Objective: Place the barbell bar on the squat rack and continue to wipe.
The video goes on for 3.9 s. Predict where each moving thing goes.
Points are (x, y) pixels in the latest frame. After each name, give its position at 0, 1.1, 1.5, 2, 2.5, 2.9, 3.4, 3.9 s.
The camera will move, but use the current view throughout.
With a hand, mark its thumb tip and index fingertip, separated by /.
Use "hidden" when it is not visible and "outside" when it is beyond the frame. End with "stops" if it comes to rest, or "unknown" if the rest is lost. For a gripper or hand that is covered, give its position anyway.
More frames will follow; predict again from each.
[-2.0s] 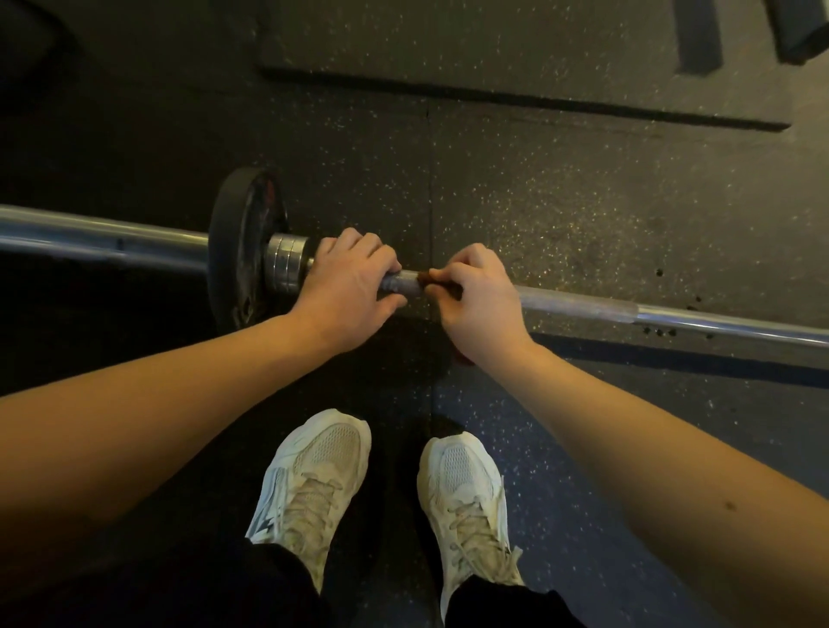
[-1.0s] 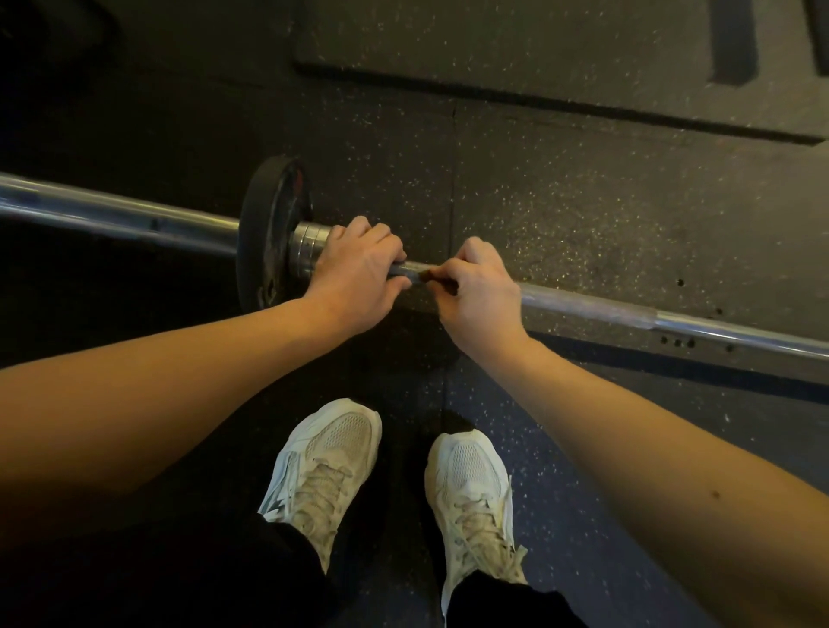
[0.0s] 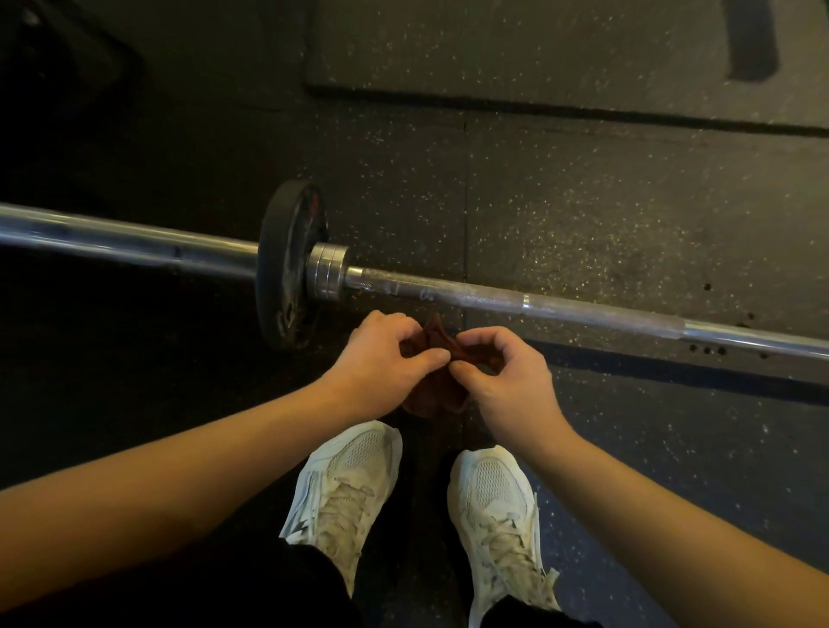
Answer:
dark red cloth: (440, 370) (439, 378) (397, 324) (404, 286) (411, 311) (457, 312) (407, 309) (418, 310)
left hand: (445, 350)/(432, 351) (449, 339)/(435, 336) (389, 291)/(375, 277) (403, 291)/(393, 271) (404, 292)/(394, 267) (450, 295)/(447, 280) (397, 295)/(393, 276) (414, 292)/(415, 277)
right hand: (455, 361)/(460, 340) (461, 347)/(464, 337) (534, 314)/(528, 290) (519, 341)/(515, 296) (520, 341)/(516, 296) (523, 346)/(515, 301) (527, 341)/(517, 300) (527, 339)/(516, 299)

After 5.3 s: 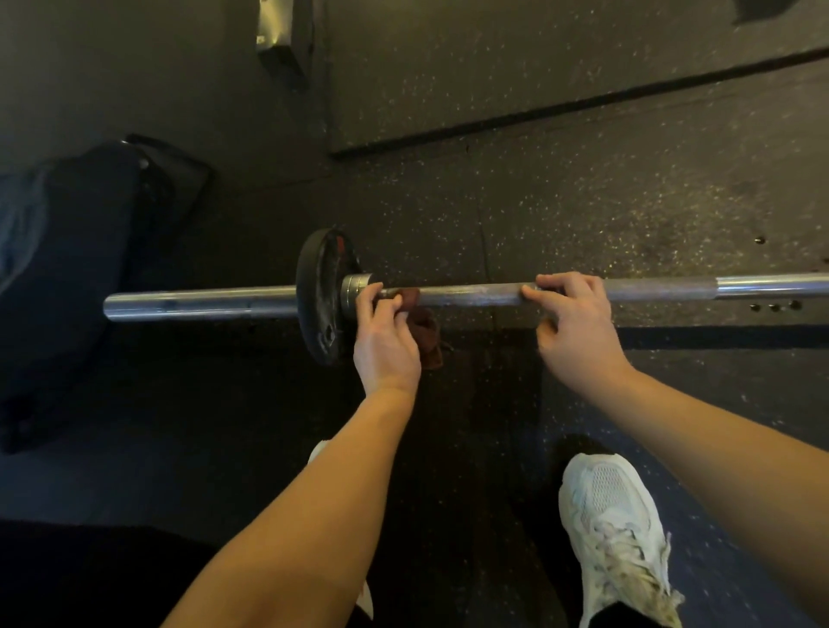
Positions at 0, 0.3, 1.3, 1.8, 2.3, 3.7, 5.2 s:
dark red cloth: (421, 326) (465, 300) (437, 325) (435, 331) (459, 331) (468, 318) (468, 286)
left hand: (405, 316)/(405, 304) (458, 314)/(461, 294) (422, 313)/(426, 296) (419, 310)/(419, 292) (435, 310)/(437, 295) (457, 297)/(462, 286) (447, 308)/(440, 288)
right hand: (545, 320)/(529, 287) (545, 320)/(528, 288) (546, 318)/(528, 288) (548, 315)/(529, 286) (548, 317)/(528, 287) (446, 326)/(458, 292) (478, 300)/(472, 290)

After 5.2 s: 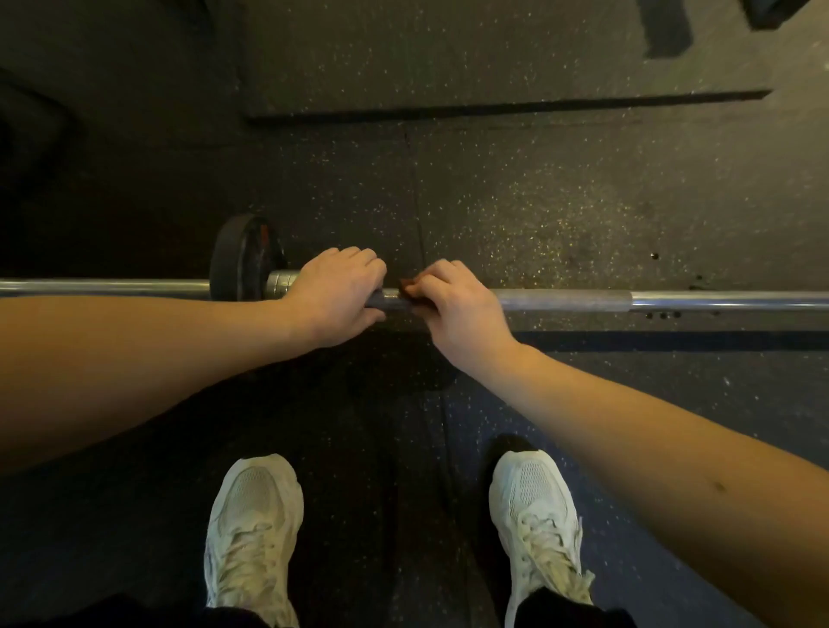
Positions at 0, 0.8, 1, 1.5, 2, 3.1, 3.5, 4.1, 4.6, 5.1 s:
dark red cloth: (413, 290) (490, 294) (521, 292) (482, 288) (449, 297) (450, 294) (462, 261) (402, 285) (414, 287) (425, 297)
right hand: (423, 305)/(417, 294) (500, 310)/(497, 298) (518, 304)/(516, 291) (482, 293)/(475, 276) (441, 315)/(447, 275) (447, 313)/(441, 273) (441, 270)/(446, 239) (407, 285)/(398, 273) (417, 283)/(410, 270) (432, 300)/(423, 282)

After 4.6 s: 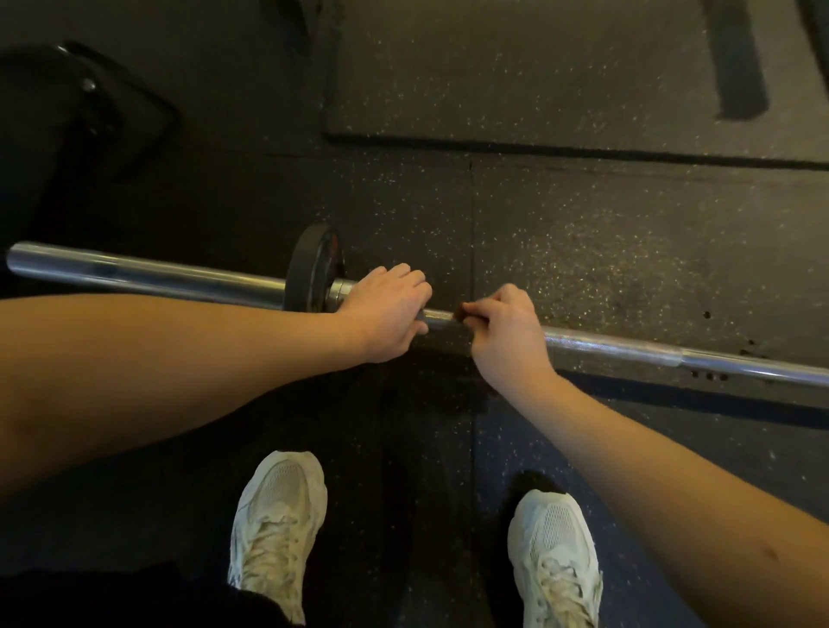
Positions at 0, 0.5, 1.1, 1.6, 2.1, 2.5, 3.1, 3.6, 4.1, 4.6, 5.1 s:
dark red cloth: (465, 313) (475, 325) (493, 325) (493, 333) (520, 326) (512, 329) (545, 368) (533, 332) (479, 322) (447, 326) (430, 314)
left hand: (432, 321)/(429, 305) (433, 323)/(429, 308) (432, 323)/(428, 308) (432, 323)/(428, 307) (434, 327)/(430, 305) (446, 337)/(447, 302) (449, 332)/(439, 312) (433, 326)/(431, 303) (415, 323)/(418, 308) stops
right hand: (469, 310)/(464, 296) (482, 329)/(475, 309) (502, 326)/(487, 309) (504, 340)/(493, 326) (526, 325)/(521, 306) (494, 346)/(514, 307) (496, 330)/(501, 305) (533, 344)/(537, 313) (496, 332)/(484, 312) (461, 341)/(451, 327) (444, 325)/(437, 314)

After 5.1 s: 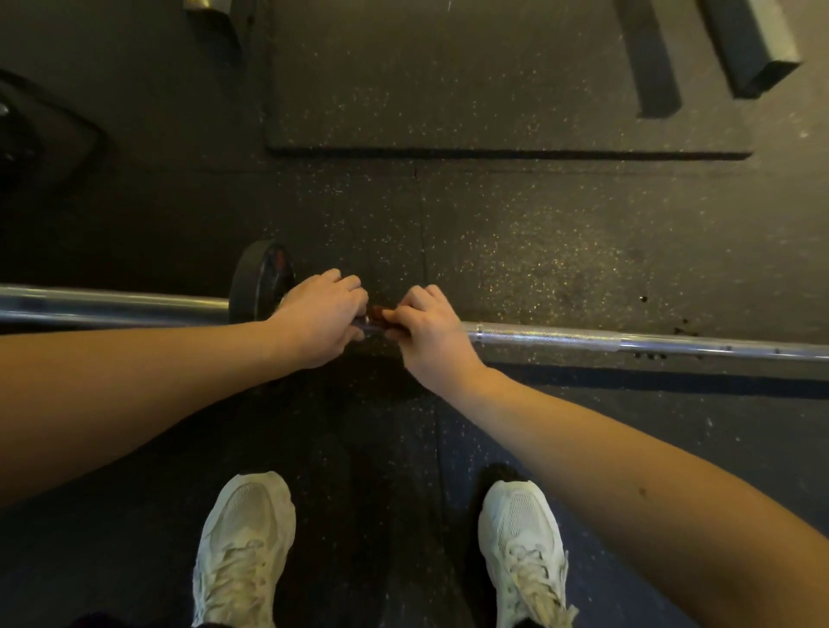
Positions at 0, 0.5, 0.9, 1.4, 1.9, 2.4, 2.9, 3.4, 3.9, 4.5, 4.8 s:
dark red cloth: (382, 321) (432, 318) (475, 322) (386, 314) (433, 388) (387, 402) (349, 320) (358, 331) (441, 346) (391, 340) (392, 335)
left hand: (367, 328)/(370, 312) (367, 328)/(370, 311) (361, 331)/(365, 312) (350, 325)/(350, 309) (412, 341)/(405, 320) (376, 376)/(365, 347) (367, 331)/(351, 302) (350, 328)/(345, 298) (431, 339)/(428, 302) (385, 348)/(377, 305) (389, 346)/(380, 303)
right hand: (397, 331)/(389, 321) (436, 320)/(430, 307) (481, 315)/(474, 301) (402, 316)/(390, 297) (437, 331)/(432, 320) (441, 365)/(434, 347) (488, 344)/(481, 311) (489, 345)/(482, 312) (481, 342)/(481, 310) (450, 340)/(456, 325) (451, 337)/(451, 324)

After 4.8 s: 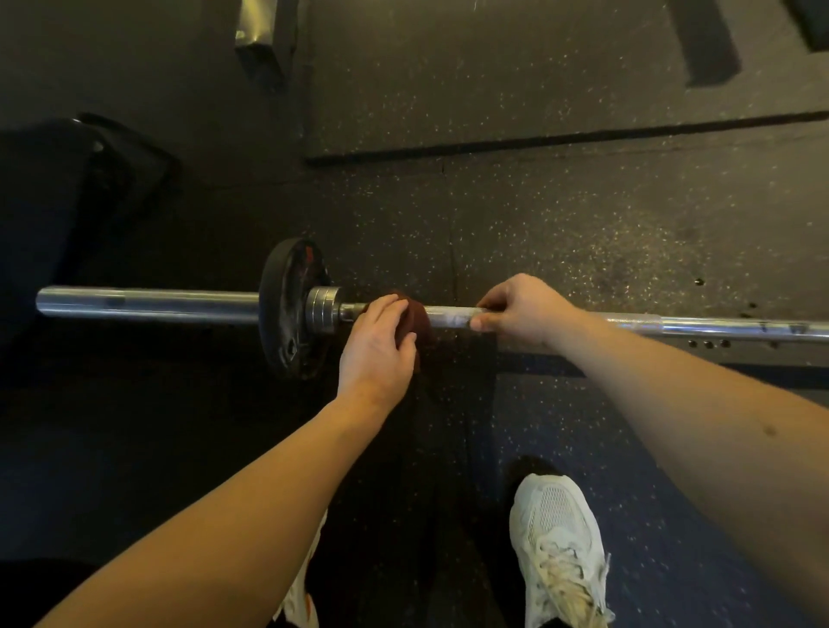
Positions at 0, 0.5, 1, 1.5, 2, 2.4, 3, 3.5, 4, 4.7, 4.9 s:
dark red cloth: (412, 321) (459, 320) (445, 321) (454, 312) (449, 314) (493, 323) (466, 314) (465, 322) (460, 321) (465, 320) (447, 313)
left hand: (409, 332)/(400, 291) (458, 323)/(456, 290) (407, 305)/(405, 281) (422, 315)/(419, 295) (419, 314)/(418, 298) (422, 312)/(419, 296) (421, 312)/(414, 297) stops
right hand: (472, 323)/(475, 311) (485, 323)/(468, 301) (469, 289)/(476, 288) (446, 310)/(440, 298) (453, 327)/(443, 313) (487, 354)/(479, 341) (479, 329)/(467, 316) (463, 333)/(457, 321) (464, 332)/(462, 324) (462, 329)/(462, 323) (440, 307)/(436, 301)

